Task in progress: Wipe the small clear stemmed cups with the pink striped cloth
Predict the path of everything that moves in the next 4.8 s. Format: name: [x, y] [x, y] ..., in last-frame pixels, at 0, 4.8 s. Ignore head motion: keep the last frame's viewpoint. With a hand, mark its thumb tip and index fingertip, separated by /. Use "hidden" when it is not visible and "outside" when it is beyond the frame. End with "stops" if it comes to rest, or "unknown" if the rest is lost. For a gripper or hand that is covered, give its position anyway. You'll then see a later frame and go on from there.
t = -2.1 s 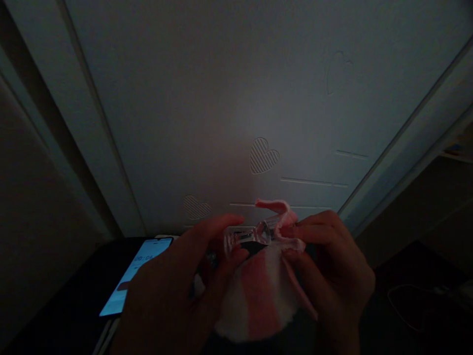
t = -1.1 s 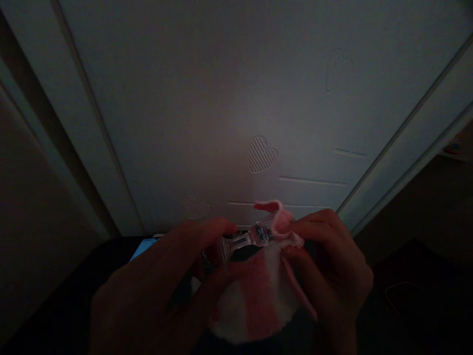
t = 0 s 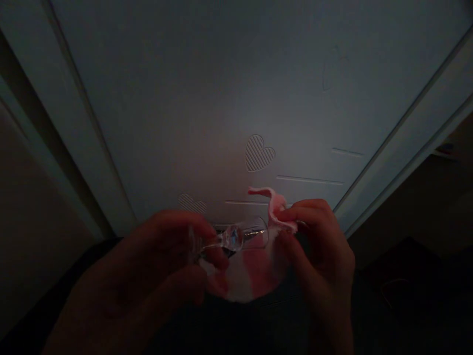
pink and white striped cloth: [256, 260] [280, 281]
right hand: [282, 232]/[279, 221] [304, 251]/[270, 252]

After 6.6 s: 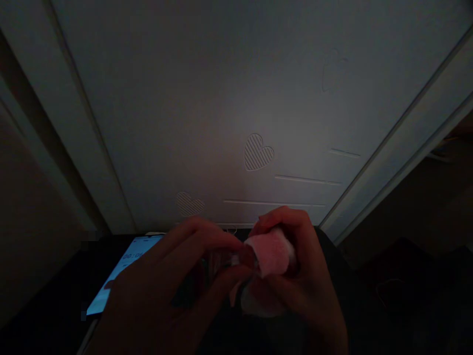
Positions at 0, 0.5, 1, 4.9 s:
small clear stemmed cup: [240, 259] [248, 256] [241, 257] [251, 242]
pink and white striped cloth: [268, 264] [273, 267] [268, 264] [284, 265]
left hand: [232, 260]/[235, 258] [233, 262]/[236, 255] [257, 247]/[252, 236] unknown
right hand: [252, 268]/[264, 229] [248, 271]/[261, 257] [245, 271]/[259, 261] [257, 267]/[274, 261]

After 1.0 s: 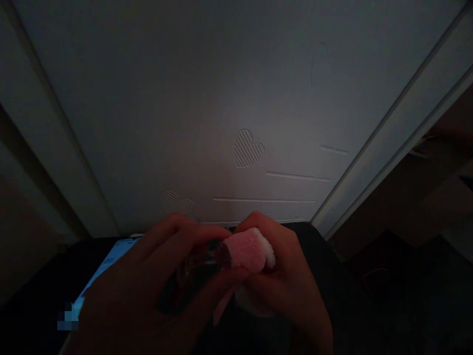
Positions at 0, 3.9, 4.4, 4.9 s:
small clear stemmed cup: [218, 256] [228, 241] [230, 240] [222, 243]
pink and white striped cloth: [248, 262] [263, 263] [264, 266] [255, 262]
right hand: [223, 271]/[238, 259] [234, 266]/[251, 260] [234, 263]/[251, 257] [230, 259]/[253, 264]

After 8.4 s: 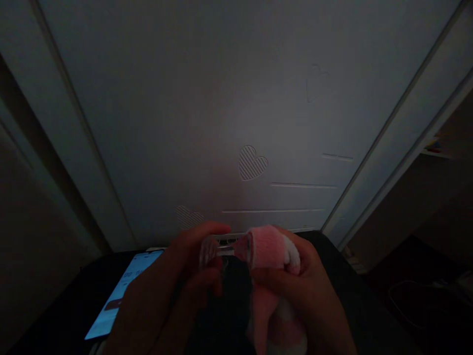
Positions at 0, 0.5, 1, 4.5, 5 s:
small clear stemmed cup: [237, 248] [241, 253] [215, 267] [237, 256] [233, 259]
pink and white striped cloth: [271, 273] [273, 272] [252, 277] [275, 279] [271, 281]
right hand: [247, 275]/[249, 259] [254, 276]/[271, 273] [237, 290]/[248, 284] [250, 272]/[265, 276] [251, 270]/[259, 273]

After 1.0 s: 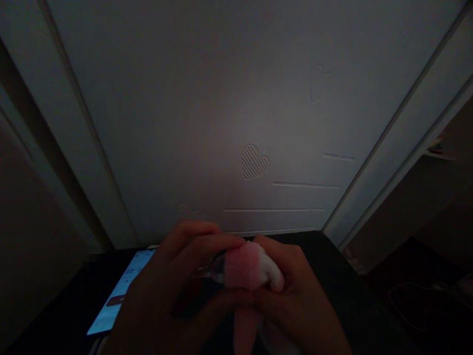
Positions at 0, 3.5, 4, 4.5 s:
small clear stemmed cup: [215, 269] [236, 259] [232, 262] [220, 271]
pink and white striped cloth: [250, 279] [271, 282] [267, 283] [259, 286]
right hand: [235, 291]/[245, 286] [247, 275]/[261, 279] [248, 273]/[256, 275] [236, 287]/[254, 288]

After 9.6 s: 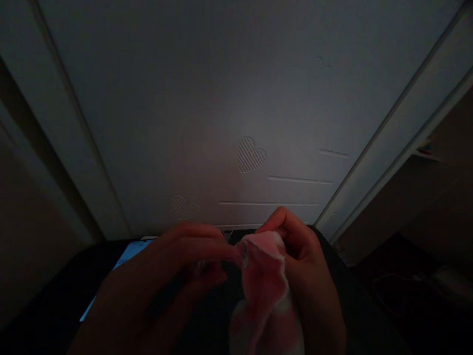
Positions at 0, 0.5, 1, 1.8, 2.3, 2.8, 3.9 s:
small clear stemmed cup: [234, 260] [234, 270] [234, 257] [228, 263] [215, 246] [232, 247] [234, 246]
pink and white striped cloth: [265, 291] [266, 291] [257, 282] [252, 283] [239, 274] [254, 278] [250, 292]
right hand: [255, 250]/[265, 246] [258, 260]/[271, 249] [259, 248]/[265, 241] [255, 248]/[262, 233] [251, 248]/[252, 241] [261, 239]/[259, 247] [265, 240]/[267, 251]

